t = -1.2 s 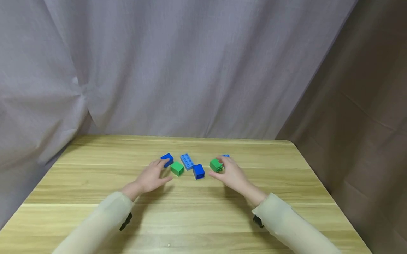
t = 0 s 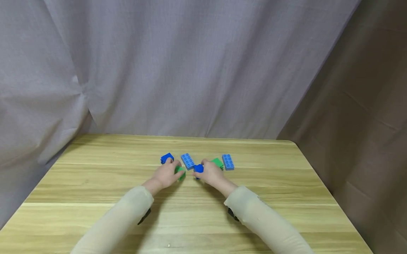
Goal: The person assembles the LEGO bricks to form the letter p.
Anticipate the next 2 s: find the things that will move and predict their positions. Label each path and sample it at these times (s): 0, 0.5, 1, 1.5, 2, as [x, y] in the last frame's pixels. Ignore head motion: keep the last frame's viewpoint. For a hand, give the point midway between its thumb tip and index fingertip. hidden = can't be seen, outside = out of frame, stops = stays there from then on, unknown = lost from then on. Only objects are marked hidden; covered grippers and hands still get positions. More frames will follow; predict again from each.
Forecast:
green square brick: [181, 172] [174, 183] [172, 179] [174, 184] [185, 186]
dark blue square brick: [198, 169] [199, 169] [199, 168] [202, 170] [210, 166]
left hand: [190, 168] [187, 174] [181, 181] [183, 184] [193, 186]
right hand: [204, 168] [205, 168] [205, 169] [209, 168] [217, 162]

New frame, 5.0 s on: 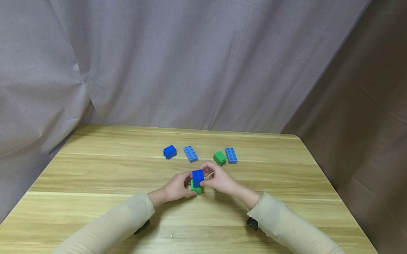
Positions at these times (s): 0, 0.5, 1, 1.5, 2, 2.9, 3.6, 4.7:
right hand: [206, 176] [206, 179] [203, 177] [201, 178] [202, 180] [198, 179] [202, 180] [204, 153]

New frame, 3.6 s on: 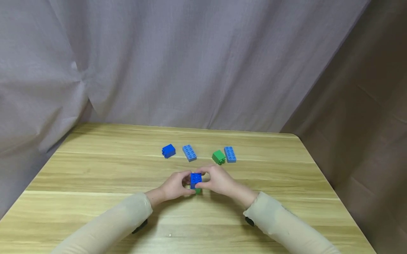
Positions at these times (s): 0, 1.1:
right hand: [201, 179] [203, 152]

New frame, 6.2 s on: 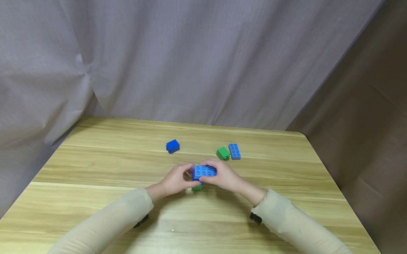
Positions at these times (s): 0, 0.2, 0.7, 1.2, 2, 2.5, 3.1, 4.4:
right hand: [205, 171] [205, 171] [205, 171] [206, 172] [200, 171] [209, 171] [212, 174] [231, 157]

